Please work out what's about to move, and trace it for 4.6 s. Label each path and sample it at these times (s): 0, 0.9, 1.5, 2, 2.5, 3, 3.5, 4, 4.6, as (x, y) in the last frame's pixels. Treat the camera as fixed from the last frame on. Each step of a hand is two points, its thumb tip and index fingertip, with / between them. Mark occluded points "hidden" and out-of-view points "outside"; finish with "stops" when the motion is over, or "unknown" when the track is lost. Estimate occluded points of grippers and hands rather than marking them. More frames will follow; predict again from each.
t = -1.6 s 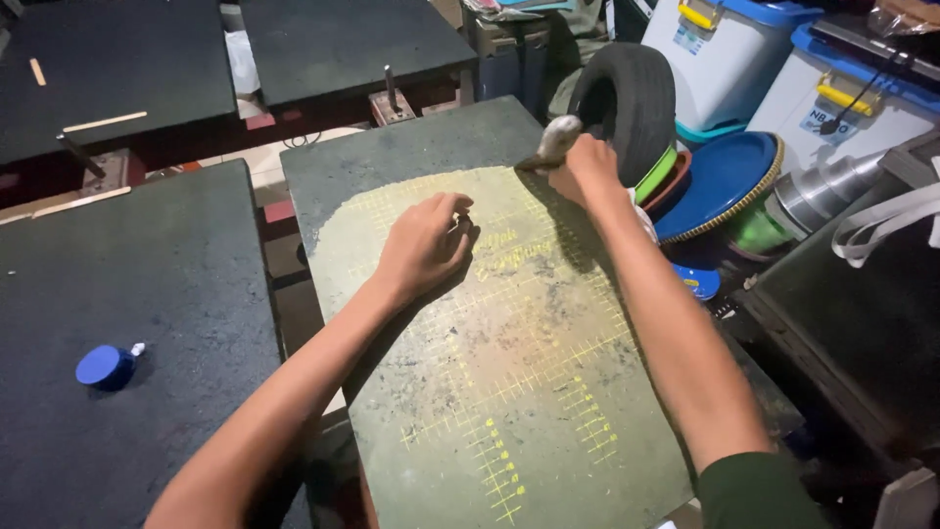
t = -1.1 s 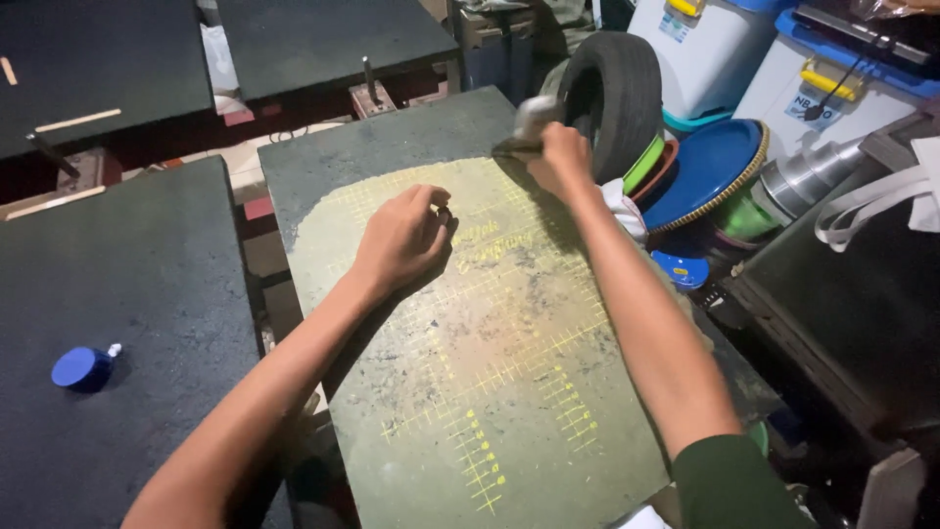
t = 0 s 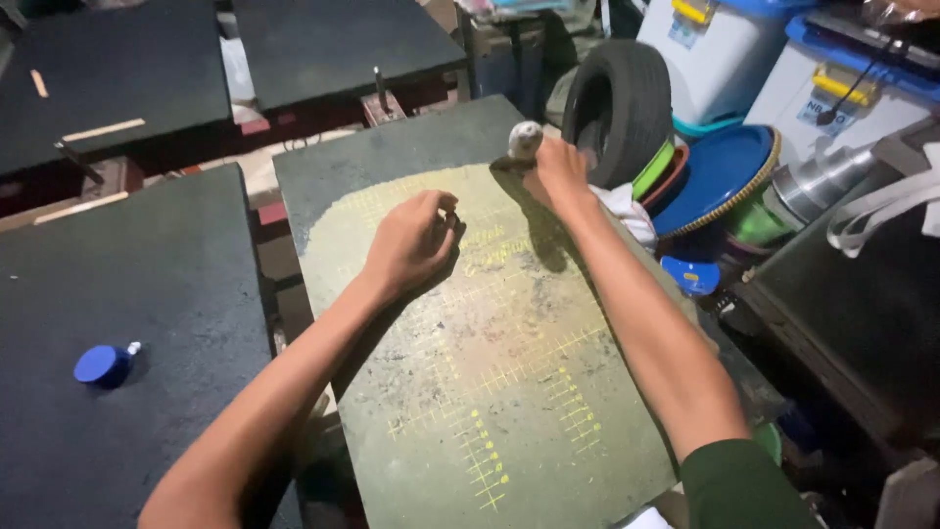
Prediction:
paint-stained putty knife with white handle: (521, 148) (640, 130) (647, 135) stops
left hand: (451, 229)/(454, 205) (446, 209)/(438, 178) (500, 161)/(506, 161) (503, 163)/(507, 148) (499, 152)/(508, 119) (513, 151)/(516, 138) (504, 159)/(509, 129) (506, 152)/(515, 120) (512, 155)/(509, 137)
right hand: (533, 168)/(537, 154) (582, 113)/(603, 139) (593, 113)/(600, 140) (599, 113)/(602, 138) (598, 116)/(607, 135) (598, 115)/(600, 139) (594, 117)/(598, 142) (594, 114)/(600, 134) (593, 114)/(598, 133)

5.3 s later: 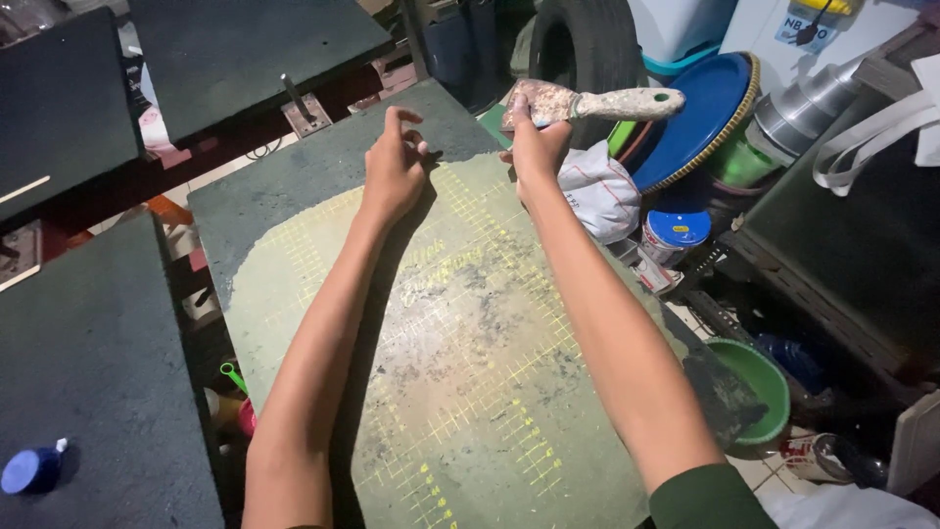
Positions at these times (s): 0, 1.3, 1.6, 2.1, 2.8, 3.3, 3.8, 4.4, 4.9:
left hand: (424, 150)/(421, 125) (441, 161)/(436, 136) (429, 158)/(428, 136) (424, 139)/(405, 128) (417, 162)/(428, 164) (425, 163)/(414, 158) (431, 162)/(411, 157) (414, 154)/(412, 166) (425, 159)/(426, 162)

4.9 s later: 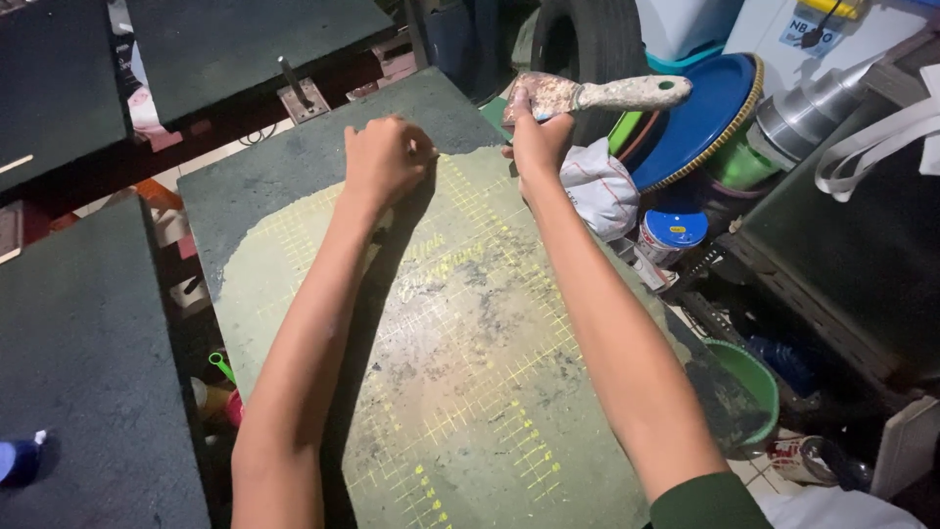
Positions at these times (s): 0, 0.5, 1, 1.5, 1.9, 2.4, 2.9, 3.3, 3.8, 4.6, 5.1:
paint-stained putty knife with white handle: (592, 96) (593, 96) (593, 97) (593, 96) (590, 95) (589, 92) (592, 94) (563, 96) (513, 96) (492, 107) (496, 111)
left hand: (426, 151)/(427, 153) (434, 164)/(414, 146) (428, 150)/(413, 153) (402, 126)/(407, 144) (356, 107)/(375, 133) (354, 52)/(359, 65) (375, 216)/(373, 195) (386, 216)/(373, 208) (387, 227)/(385, 215) stops
right hand: (521, 88)/(535, 110) (521, 89)/(538, 110) (520, 91)/(543, 110) (521, 88)/(539, 111) (519, 90)/(539, 109) (516, 92)/(542, 108) (520, 92)/(548, 112) (494, 107)/(526, 115) (456, 121)/(479, 145) (436, 130)/(475, 127) (432, 138)/(474, 144)

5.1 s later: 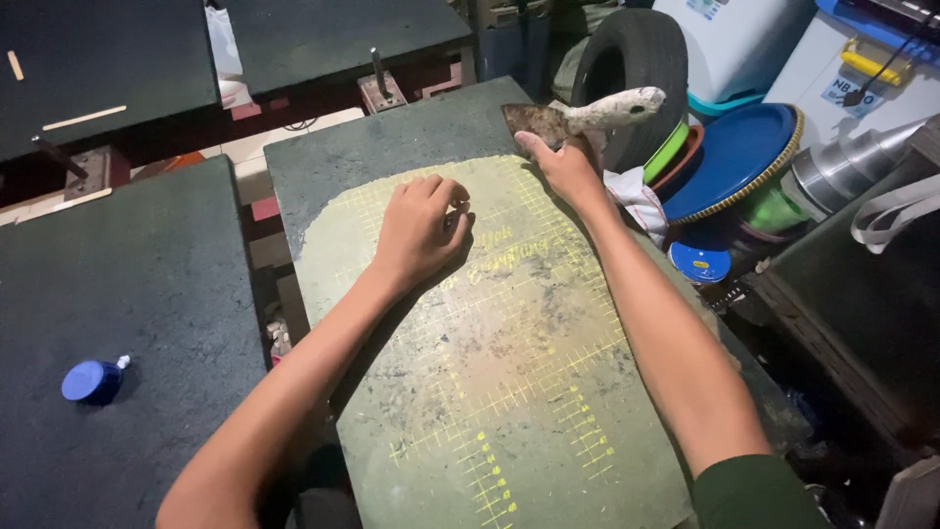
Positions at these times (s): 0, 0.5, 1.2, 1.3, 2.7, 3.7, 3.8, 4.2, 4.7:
paint-stained putty knife with white handle: (577, 119) (597, 113) (574, 117) (591, 112) (585, 120) (583, 120) (582, 122) (612, 114) (585, 118)
left hand: (463, 216)/(463, 203) (462, 218)/(462, 205) (460, 217)/(462, 206) (461, 217)/(462, 206) (460, 218)/(458, 211) (459, 219)/(457, 211) (459, 218)/(457, 211) (457, 216)/(459, 202) (461, 204)/(463, 182)
right hand: (517, 135)/(547, 148) (532, 126)/(549, 149) (517, 129)/(552, 123) (527, 127)/(555, 125) (514, 130)/(543, 149) (516, 124)/(548, 133) (517, 128)/(552, 128) (542, 126)/(549, 151) (520, 121)/(558, 129)

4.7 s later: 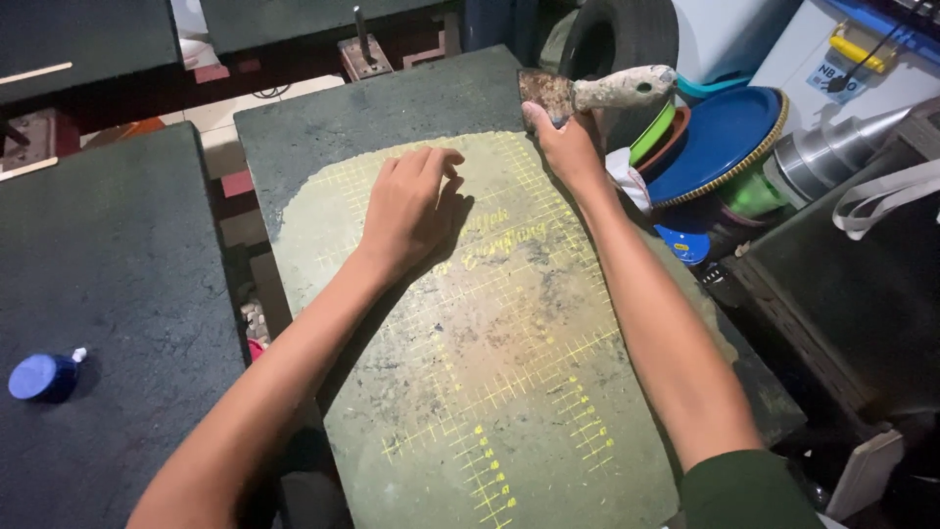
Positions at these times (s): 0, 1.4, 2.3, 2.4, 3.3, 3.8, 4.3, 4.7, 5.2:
paint-stained putty knife with white handle: (587, 94) (605, 90) (605, 88) (604, 90) (604, 90) (619, 89) (606, 89) (663, 104) (661, 101)
left hand: (455, 184)/(459, 160) (463, 181)/(452, 150) (462, 179)/(453, 152) (462, 180)/(454, 152) (463, 178)/(455, 153) (463, 181)/(454, 155) (487, 187)/(491, 180) (519, 132)/(526, 125) (526, 132)/(529, 128)
right hand: (520, 95)/(557, 105) (538, 112)/(553, 126) (532, 109)/(557, 114) (533, 104)/(565, 107) (532, 102)/(561, 109) (548, 101)/(560, 121) (543, 95)/(570, 101) (603, 83)/(585, 112) (601, 82)/(582, 112)

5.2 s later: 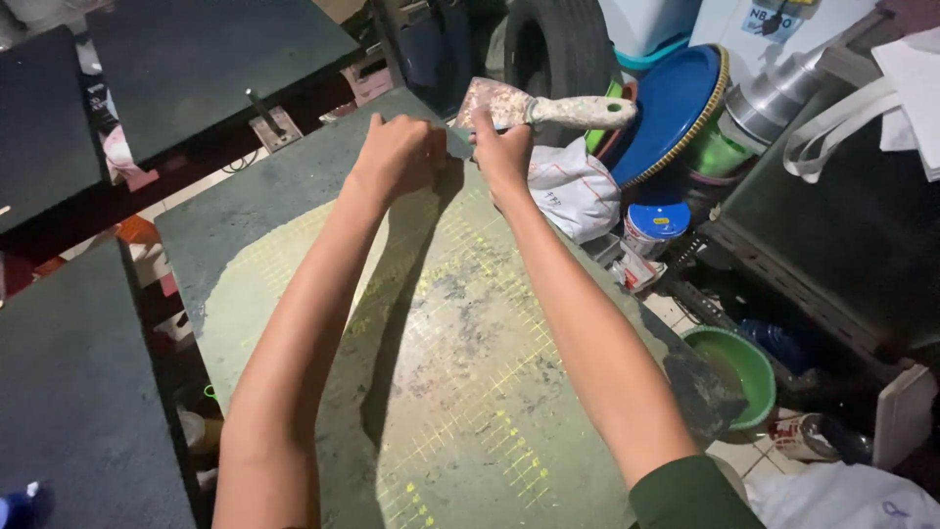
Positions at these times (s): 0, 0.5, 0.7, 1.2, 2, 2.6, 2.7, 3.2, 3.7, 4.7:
left hand: (431, 167)/(433, 163) (436, 173)/(432, 154) (438, 185)/(432, 152) (417, 172)/(402, 152) (427, 175)/(428, 160) (392, 171)/(392, 166) (399, 174)/(403, 168) (426, 183)/(419, 162) (435, 196)/(411, 165) (425, 170)/(412, 156)

